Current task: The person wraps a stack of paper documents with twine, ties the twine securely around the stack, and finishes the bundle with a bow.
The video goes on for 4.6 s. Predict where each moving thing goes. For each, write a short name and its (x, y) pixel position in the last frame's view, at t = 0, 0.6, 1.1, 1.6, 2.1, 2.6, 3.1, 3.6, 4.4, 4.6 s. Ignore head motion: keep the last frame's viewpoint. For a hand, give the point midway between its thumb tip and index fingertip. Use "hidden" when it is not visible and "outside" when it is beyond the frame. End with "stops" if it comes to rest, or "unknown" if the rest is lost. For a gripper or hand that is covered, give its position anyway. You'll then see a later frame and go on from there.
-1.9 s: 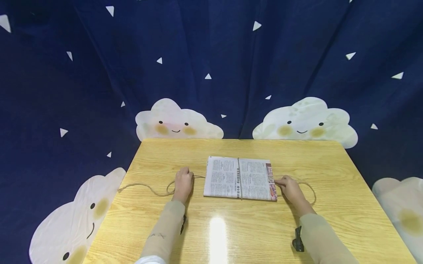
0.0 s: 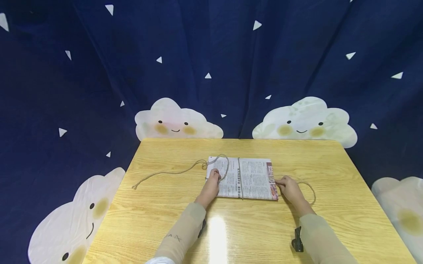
right hand: (278, 183) (278, 182) (263, 171) (233, 171) (235, 178) (239, 171) (270, 162) (303, 166) (307, 177) (298, 176)

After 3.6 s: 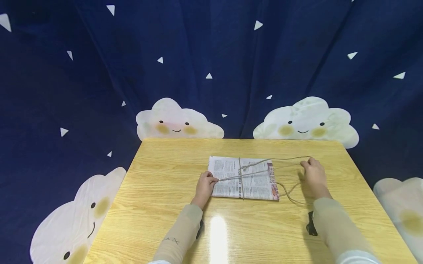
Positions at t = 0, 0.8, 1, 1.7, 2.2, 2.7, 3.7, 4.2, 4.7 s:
right hand: (304, 166) (308, 178) (299, 176) (293, 190) (293, 172) (261, 158) (241, 165) (240, 162) (238, 170)

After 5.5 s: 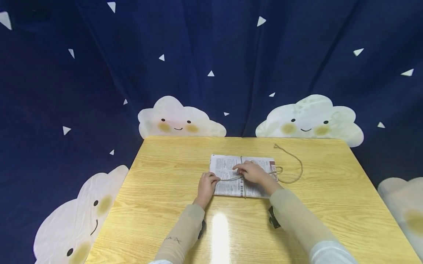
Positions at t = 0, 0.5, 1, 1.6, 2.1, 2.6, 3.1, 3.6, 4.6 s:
left hand: (221, 180) (221, 179) (221, 180) (221, 180) (224, 178) (246, 196) (246, 199) (245, 205) (247, 200)
right hand: (240, 169) (249, 182) (251, 193) (244, 204) (271, 186) (286, 181) (284, 180) (291, 170) (283, 160)

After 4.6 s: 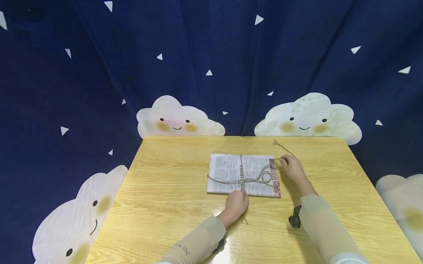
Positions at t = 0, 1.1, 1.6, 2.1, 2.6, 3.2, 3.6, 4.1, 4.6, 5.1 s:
length of brown twine: (243, 180) (242, 182) (238, 179) (237, 175) stops
left hand: (247, 198) (244, 196) (232, 191) (226, 181) (226, 177) (223, 174) (221, 172) (215, 169) (198, 166) (202, 168)
right hand: (282, 159) (265, 162) (272, 178) (266, 195) (263, 201) (280, 177) (274, 177) (287, 173) (294, 174) (288, 176)

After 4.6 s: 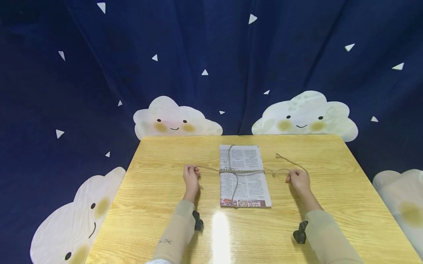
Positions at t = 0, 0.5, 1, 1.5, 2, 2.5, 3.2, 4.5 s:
left hand: (196, 167) (200, 168) (224, 173) (223, 172) (232, 172) (238, 175) (231, 171) (222, 176)
right hand: (292, 172) (286, 174) (259, 172) (256, 179) (258, 177) (258, 177) (263, 175) (269, 176)

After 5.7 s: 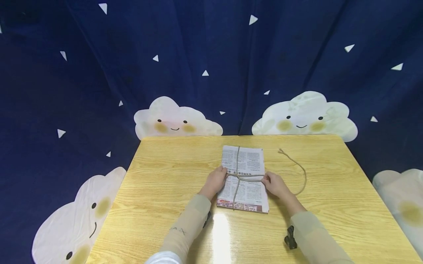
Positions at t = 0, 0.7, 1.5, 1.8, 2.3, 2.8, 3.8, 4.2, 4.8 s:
right hand: (265, 180) (267, 179) (268, 180) (271, 181) (307, 180) (312, 186) (270, 155) (251, 161) (263, 159)

